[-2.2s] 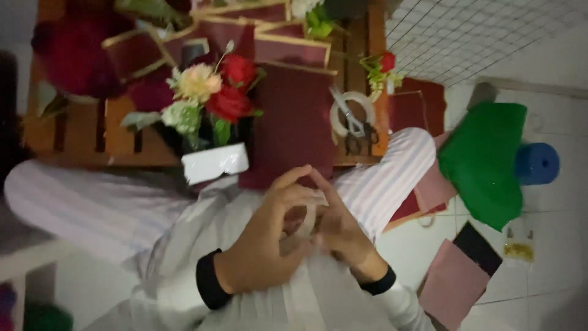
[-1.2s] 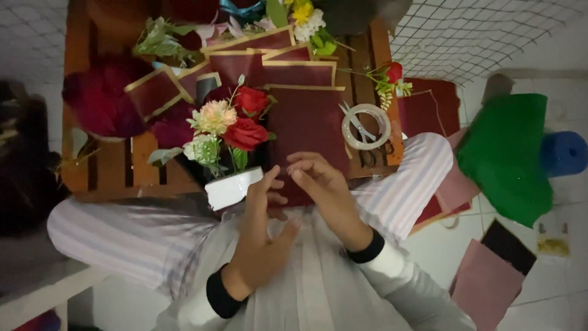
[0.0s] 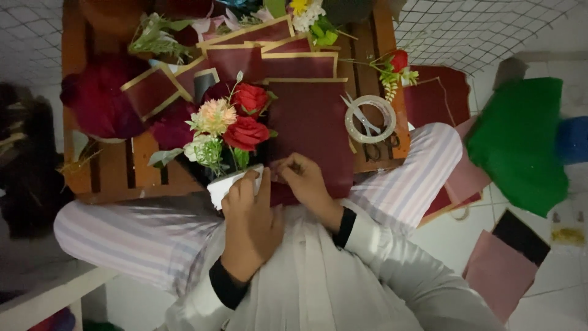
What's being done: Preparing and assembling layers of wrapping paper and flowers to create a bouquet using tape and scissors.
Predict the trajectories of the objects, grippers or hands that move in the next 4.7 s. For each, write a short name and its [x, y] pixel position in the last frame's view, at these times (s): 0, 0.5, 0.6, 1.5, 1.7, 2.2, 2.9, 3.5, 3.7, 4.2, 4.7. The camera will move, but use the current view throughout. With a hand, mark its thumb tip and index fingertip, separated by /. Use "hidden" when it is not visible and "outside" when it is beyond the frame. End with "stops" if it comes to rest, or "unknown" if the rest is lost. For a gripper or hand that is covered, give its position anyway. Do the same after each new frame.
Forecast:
flower bouquet in maroon and black paper: [215, 120] [214, 119] [215, 120] [216, 120] [213, 120] [212, 119] [210, 118] [210, 121] [208, 118] [205, 107] [216, 115]
left hand: [279, 206]/[269, 168] [277, 204]/[265, 167] [278, 206]/[265, 168] [255, 187]/[263, 172] [251, 185]/[259, 176] [254, 182]/[256, 172] [251, 183]/[258, 167] [245, 191]/[247, 181] [215, 195]/[196, 179] [219, 175]/[195, 165] [187, 184]/[191, 163]
right hand: [278, 168]/[274, 174] [273, 169]/[270, 171] [272, 169]/[272, 169] [273, 164]/[274, 165] [269, 169]/[268, 172] [269, 186]/[261, 175] [275, 207]/[263, 168] [270, 218]/[259, 190] [279, 170]/[289, 140] [239, 161]/[255, 150] [275, 181]/[262, 138]

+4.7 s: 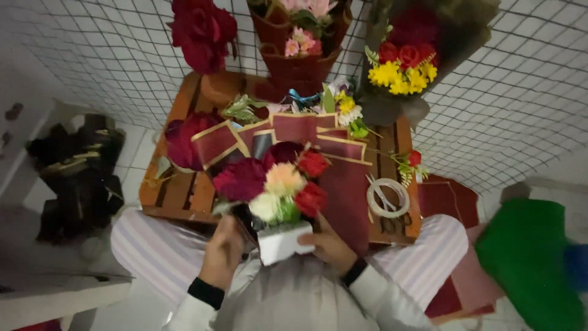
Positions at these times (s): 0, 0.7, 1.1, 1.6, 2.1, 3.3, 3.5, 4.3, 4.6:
flower bouquet in maroon and black paper: [271, 179] [288, 187] [291, 203] [292, 197] [296, 191] [297, 165] [297, 161] [298, 174] [289, 177]
left hand: [232, 229]/[239, 213] [235, 116]/[277, 123] [288, 138]/[286, 137] [296, 130]/[296, 121] [261, 83]/[274, 86] [279, 230]/[258, 186] [281, 226]/[264, 182] [276, 226]/[260, 197] [267, 226]/[242, 202]
right hand: [303, 243]/[298, 205] [315, 265]/[314, 226] [328, 280]/[324, 257] [331, 321]/[328, 293] [329, 271]/[329, 242] [310, 236]/[316, 205] [308, 235]/[314, 209] [303, 232]/[320, 200] [328, 242]/[345, 216]

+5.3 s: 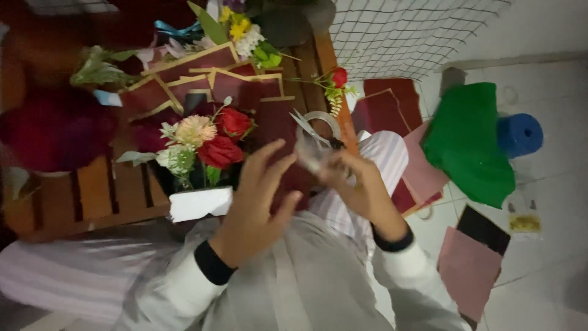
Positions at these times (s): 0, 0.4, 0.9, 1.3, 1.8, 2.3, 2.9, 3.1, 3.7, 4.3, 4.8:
clear tape roll: [315, 158] [294, 208] [266, 221] [269, 208] [267, 204] [266, 209] [229, 204] [228, 200] [246, 204] [242, 189] [234, 179]
left hand: [295, 192]/[296, 156] [286, 212]/[274, 225] [225, 217]/[231, 237] [234, 212]/[234, 232] [238, 204]/[228, 232] [263, 213]/[262, 236] [243, 230]/[240, 236] [244, 230]/[249, 227] [243, 209]/[252, 197] [241, 195]/[244, 182] [256, 206]/[243, 161]
right hand: [320, 177]/[320, 169] [294, 212]/[290, 214] [303, 217]/[294, 225] [310, 196]/[305, 207] [307, 187]/[303, 195] [293, 187]/[280, 200] [265, 227]/[261, 220] [269, 227]/[261, 218] [268, 206]/[263, 206] [270, 201]/[253, 196] [264, 202]/[263, 168]

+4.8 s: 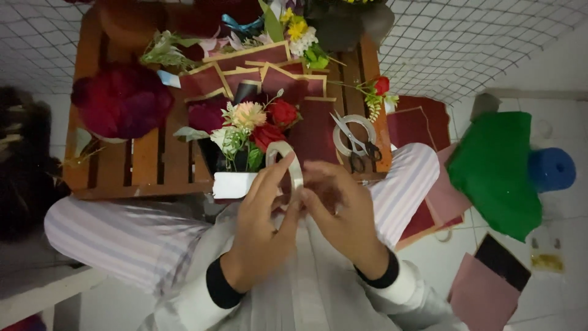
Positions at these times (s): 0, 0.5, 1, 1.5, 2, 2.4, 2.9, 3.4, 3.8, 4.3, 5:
clear tape roll: [284, 172] [281, 182] [289, 194] [298, 207] [293, 201] [293, 199] [293, 202] [293, 204] [293, 205] [320, 164] [350, 147]
black-handled scissors: [356, 143] [356, 143] [356, 143] [355, 145] [356, 147] [370, 195] [351, 200] [340, 198] [341, 196] [399, 179] [407, 186]
left hand: [301, 199]/[295, 156] [297, 211]/[297, 177] [299, 196]/[309, 191] [300, 201]/[305, 196] [297, 202]/[306, 188] [298, 197]/[305, 182] [300, 201]/[306, 181] [302, 206]/[309, 183] [303, 206]/[302, 178] [323, 173]/[332, 141] [367, 158]/[369, 156]
right hand: [305, 198]/[308, 166] [303, 186]/[302, 178] [310, 174]/[306, 190] [358, 162]/[361, 151] [363, 165]/[364, 143] [397, 223]/[384, 191] [374, 221]/[359, 192] [365, 214]/[347, 189] [364, 205]/[349, 189] [418, 201]/[416, 177] [426, 205]/[424, 184]

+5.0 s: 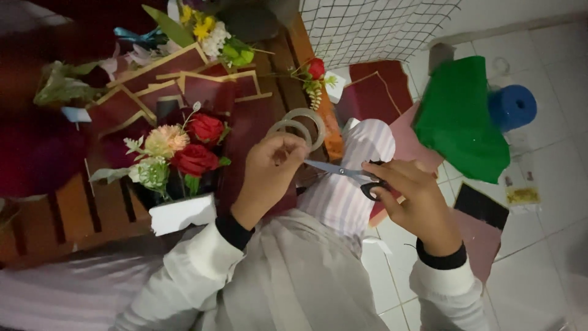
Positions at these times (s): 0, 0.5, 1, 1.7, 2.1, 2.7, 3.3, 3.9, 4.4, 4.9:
flower bouquet in maroon and black paper: [165, 144] [165, 144] [165, 144] [163, 150] [161, 139] [141, 110] [113, 91] outside outside outside
clear tape roll: [289, 141] [279, 148] stops
black-handled scissors: [349, 173] [306, 133] [300, 133] stops
small piece of clear tape: [303, 160] [258, 145] [224, 193] hidden hidden hidden [225, 144] [120, 181] [38, 167] [34, 156]
left hand: [304, 151]/[307, 148] [250, 161]/[261, 149] [208, 211]/[220, 187] [170, 212]/[136, 212] [175, 221]/[160, 206] [157, 237]/[111, 190] [153, 168]/[156, 151] [160, 154]/[161, 152] [157, 170]/[165, 163] [163, 172]/[173, 173]
right hand: [372, 188]/[365, 168] [316, 152]/[318, 144] [231, 193]/[235, 196] [190, 198]/[244, 159] [181, 210]/[226, 159] [197, 219]/[226, 152] [155, 213]/[206, 150] [137, 184]/[141, 174] [73, 162]/[69, 151] [45, 173]/[52, 136]

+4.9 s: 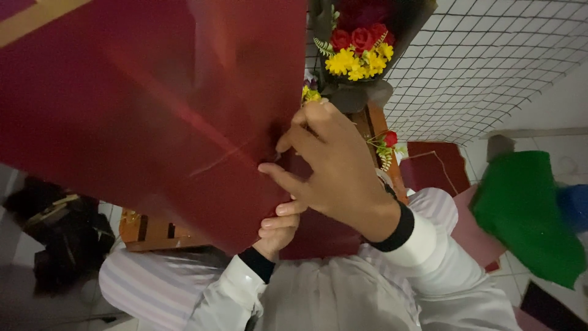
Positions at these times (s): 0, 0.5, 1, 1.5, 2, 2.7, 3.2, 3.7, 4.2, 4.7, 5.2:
flower bouquet in maroon and black paper: [193, 115] [196, 118] [209, 132] [273, 128] [290, 138] [271, 180] [260, 195] [257, 198] [250, 195] [201, 192] [198, 198]
left hand: [278, 194]/[290, 195] [280, 190]/[295, 192] [278, 196]/[295, 197] [265, 216]/[277, 200] [236, 204]/[249, 191] [232, 150]/[254, 148] [214, 134]/[228, 136] [217, 146]/[234, 129] [113, 173]/[146, 158] [219, 266]/[206, 251] [204, 267]/[187, 260]
right hand: [267, 170]/[282, 151] [270, 176]/[301, 117] [305, 157]/[347, 115] [279, 246]/[319, 185] [321, 233]/[332, 194] [305, 263]/[308, 219] [311, 270]/[309, 237] [321, 261]/[312, 240] [299, 259]/[294, 237] [241, 249]/[247, 203] [247, 250]/[247, 212]

